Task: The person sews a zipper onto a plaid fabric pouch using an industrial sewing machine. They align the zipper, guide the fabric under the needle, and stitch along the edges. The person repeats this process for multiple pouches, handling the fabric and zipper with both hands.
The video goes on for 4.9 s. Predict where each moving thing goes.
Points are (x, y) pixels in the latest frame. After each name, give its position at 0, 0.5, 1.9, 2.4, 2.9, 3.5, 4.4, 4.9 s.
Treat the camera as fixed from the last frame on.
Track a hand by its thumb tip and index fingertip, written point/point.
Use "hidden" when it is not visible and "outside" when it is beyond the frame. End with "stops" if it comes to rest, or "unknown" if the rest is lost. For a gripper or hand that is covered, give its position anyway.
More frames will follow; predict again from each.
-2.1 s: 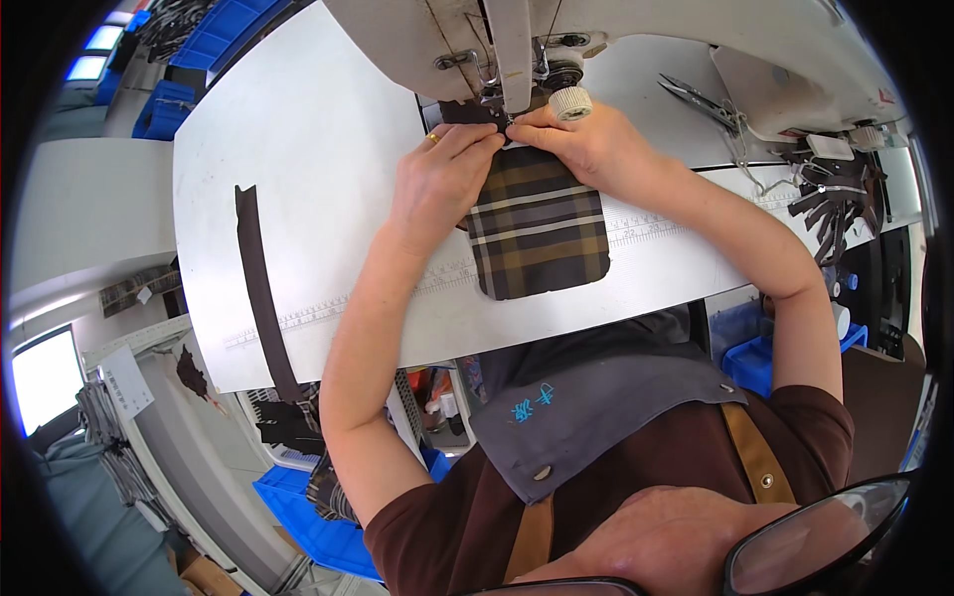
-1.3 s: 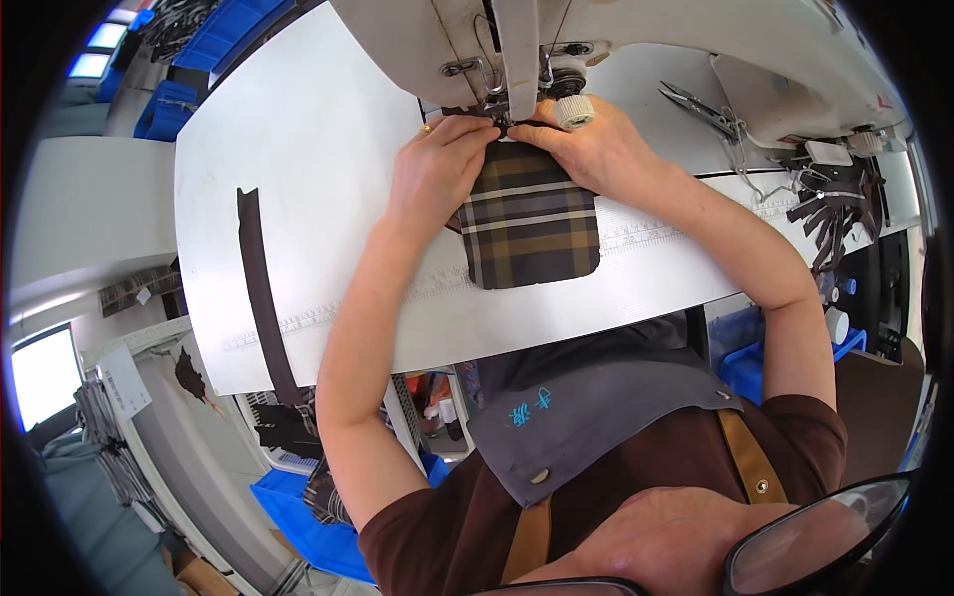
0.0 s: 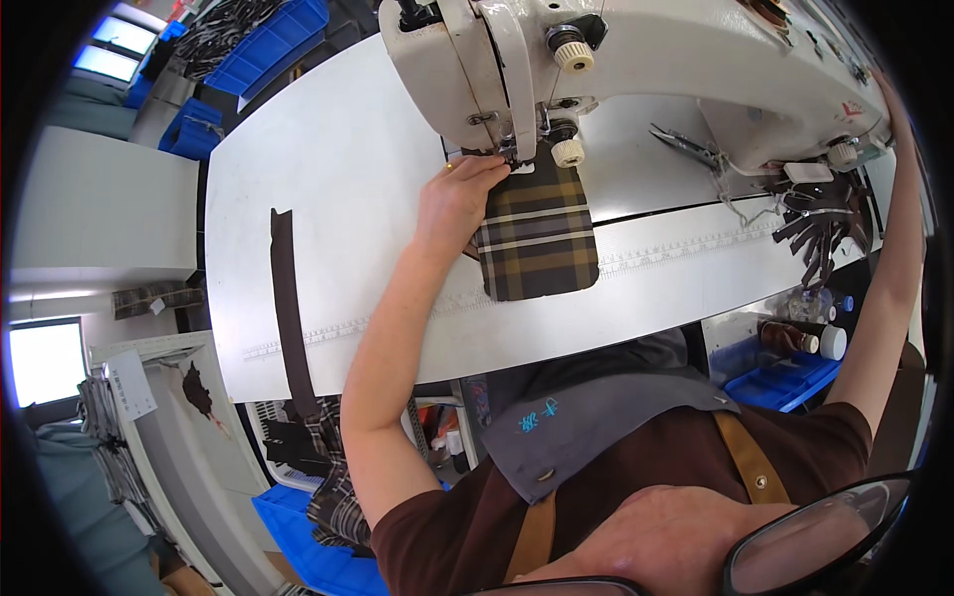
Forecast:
plaid fabric panel with zipper: (537, 221) (528, 227) (376, 241) (518, 271) (548, 279) (542, 268) (551, 275) (555, 274)
left hand: (488, 178)/(505, 167) (472, 182)/(490, 175) (274, 302)/(283, 276) (515, 382)/(519, 333) (567, 351)/(555, 302) (513, 215)/(507, 178) (506, 211)/(502, 181) (516, 214)/(510, 183)

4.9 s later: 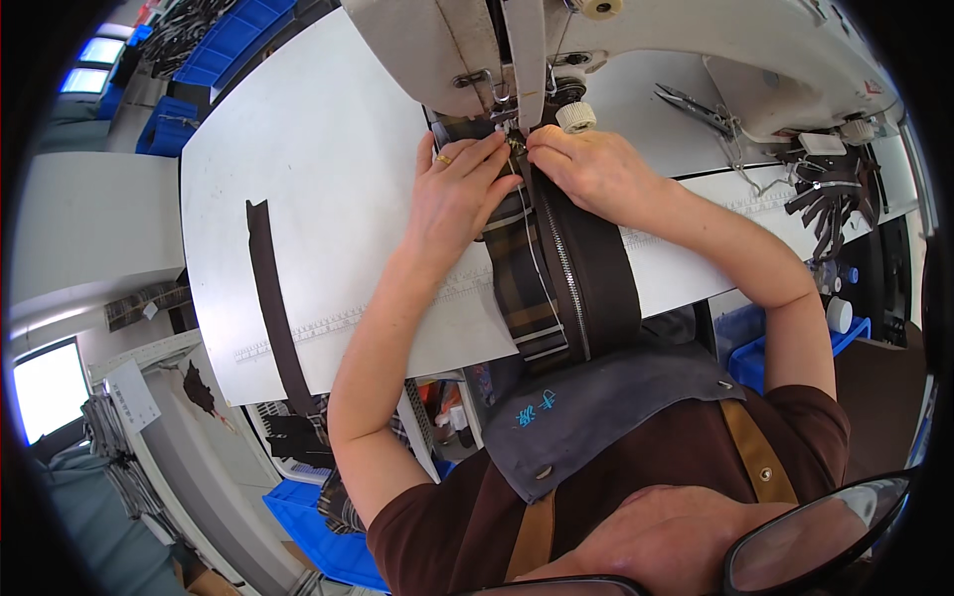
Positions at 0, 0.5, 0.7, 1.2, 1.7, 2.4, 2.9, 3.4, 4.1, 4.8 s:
plaid fabric panel with zipper: (559, 246) (556, 248) (554, 246) (555, 247) (556, 246) (554, 246) (553, 245) (553, 246) (553, 247) (542, 228)
dark brown fabric strip: (273, 310) (273, 310) (273, 310) (273, 310) (273, 310) (273, 310) (273, 310) (273, 310) (273, 310) (292, 300)
left hand: (514, 182)/(505, 148) (511, 182)/(502, 148) (514, 184)/(502, 151) (515, 182)/(509, 154) (522, 223)/(525, 202) (509, 171)/(511, 145) (545, 322)/(553, 302) (548, 339)/(555, 323) (506, 166)/(510, 145) (297, 283)/(280, 256)
right hand: (549, 173)/(546, 162) (547, 176)/(541, 163) (544, 176)/(536, 163) (543, 173)/(536, 160) (540, 188)/(527, 161) (537, 194)/(520, 160) (534, 193)/(522, 162) (532, 188)/(522, 159) (537, 189)/(527, 158) (547, 179)/(527, 150)

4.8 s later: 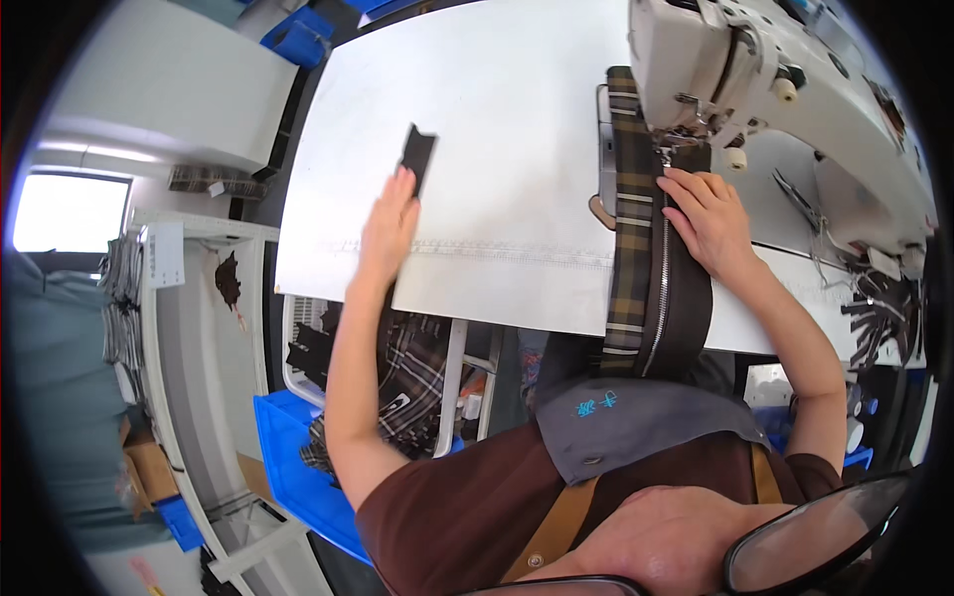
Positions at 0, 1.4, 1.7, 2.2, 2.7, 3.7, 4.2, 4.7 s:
plaid fabric panel with zipper: (653, 246) (657, 270) (654, 268) (654, 271) (656, 266) (660, 264) (657, 265) (653, 269)
dark brown fabric strip: (400, 216) (630, 261) stops
left hand: (413, 202)/(407, 174) (626, 190)/(650, 173) (621, 186)/(645, 166) (618, 187)/(643, 168) (625, 210)/(655, 180) (634, 213)/(659, 177) (637, 214)/(653, 178) (634, 213)/(650, 177)

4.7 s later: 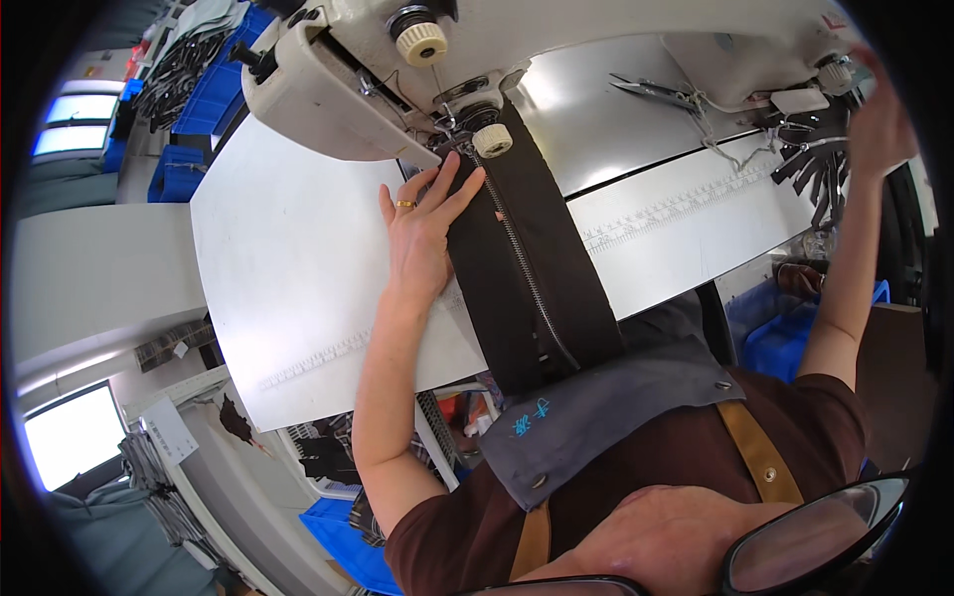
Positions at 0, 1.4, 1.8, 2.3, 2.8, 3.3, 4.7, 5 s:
left hand: (486, 216)/(481, 172) (483, 213)/(488, 169) (486, 224)/(490, 178) (500, 228)/(493, 179) (466, 223)/(491, 175) (478, 204)/(483, 162) (504, 348)/(526, 315) (519, 338)/(532, 306)
right hand: (825, 63)/(820, 30) (481, 149)/(502, 136) (485, 150)/(509, 135) (487, 151)/(496, 134) (488, 147)/(503, 132) (534, 154)/(483, 140) (579, 323)/(553, 307) (579, 332)/(555, 312)

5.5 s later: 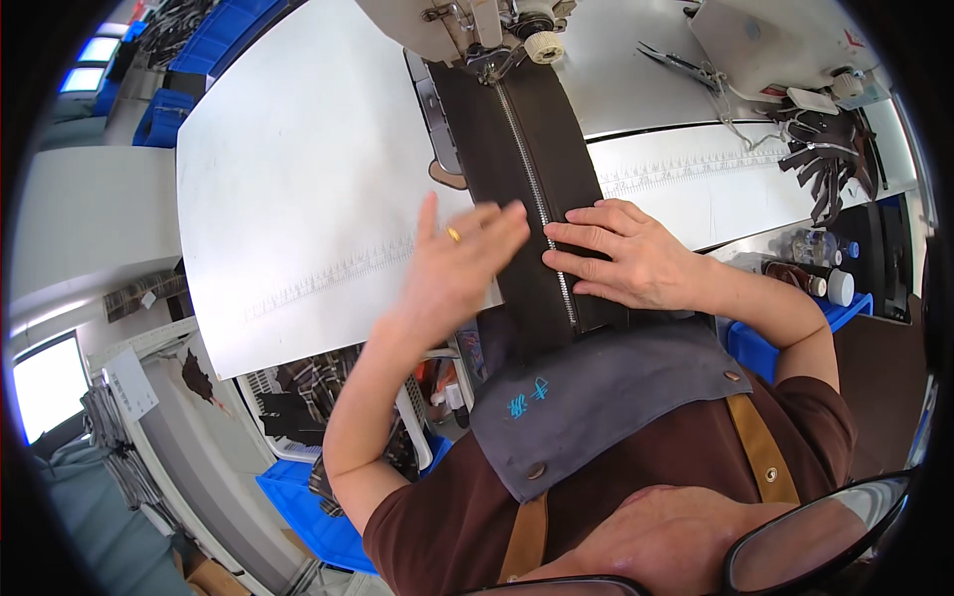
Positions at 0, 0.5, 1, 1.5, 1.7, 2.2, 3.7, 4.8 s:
plaid fabric panel with zipper: (543, 194) (543, 190) (539, 189) (534, 179) (533, 178) (533, 198) (526, 171) (522, 169)
dark brown fabric strip: (496, 185) (502, 200) (502, 202) (505, 203) (503, 195) (496, 183) (455, 87) (456, 83)
left hand: (490, 252)/(519, 224) (490, 142)/(489, 119) (493, 153)/(488, 121) (512, 164)/(492, 115) (503, 153)/(496, 114) (504, 153)/(493, 113) (481, 117)/(477, 100) (480, 113)/(478, 100)
right hand: (581, 285)/(557, 257) (581, 294)/(556, 268) (581, 284)/(554, 256) (576, 280)/(550, 250) (571, 261)/(546, 232) (567, 197)/(531, 182) (506, 104)/(504, 93) (560, 156)/(557, 136)

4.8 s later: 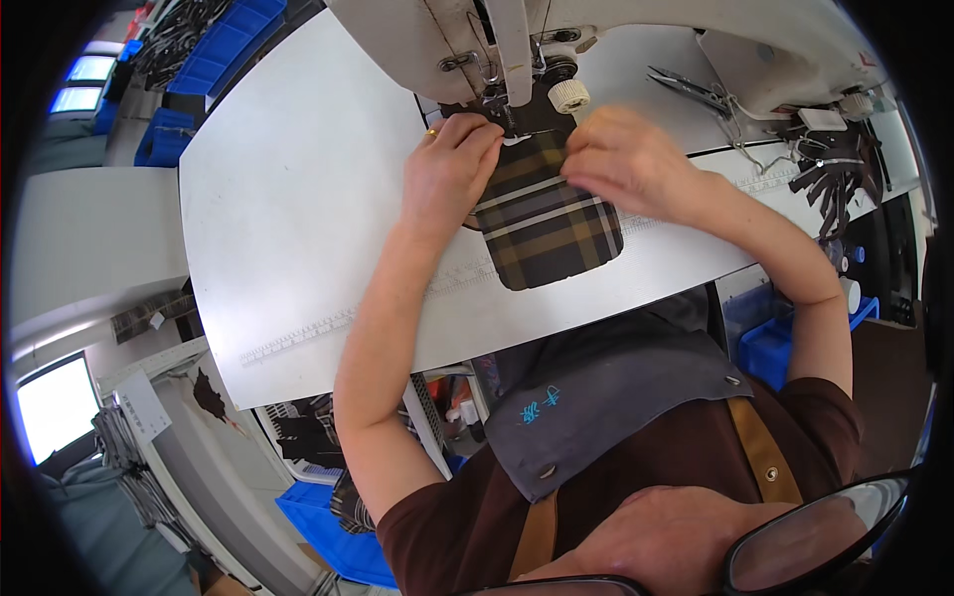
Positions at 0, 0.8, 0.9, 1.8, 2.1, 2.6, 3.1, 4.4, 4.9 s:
plaid fabric panel with zipper: (540, 201) (531, 172) (530, 172) (539, 203) (542, 206) (541, 205) (536, 188) (523, 184) (512, 186)
left hand: (495, 142)/(492, 129) (489, 125)/(485, 119) (486, 126)/(482, 119) (492, 145)/(494, 133) (495, 150)/(499, 139) (492, 143)/(494, 131) (484, 126)/(484, 114) (457, 135)/(465, 119) (442, 143)/(456, 125)
right hand: (578, 189)/(574, 167) (556, 208)/(548, 196) (555, 209)/(544, 199) (563, 194)/(542, 182) (559, 149)/(519, 136) (554, 141)/(514, 135) (550, 128)/(508, 121) (688, 119)/(678, 84) unknown

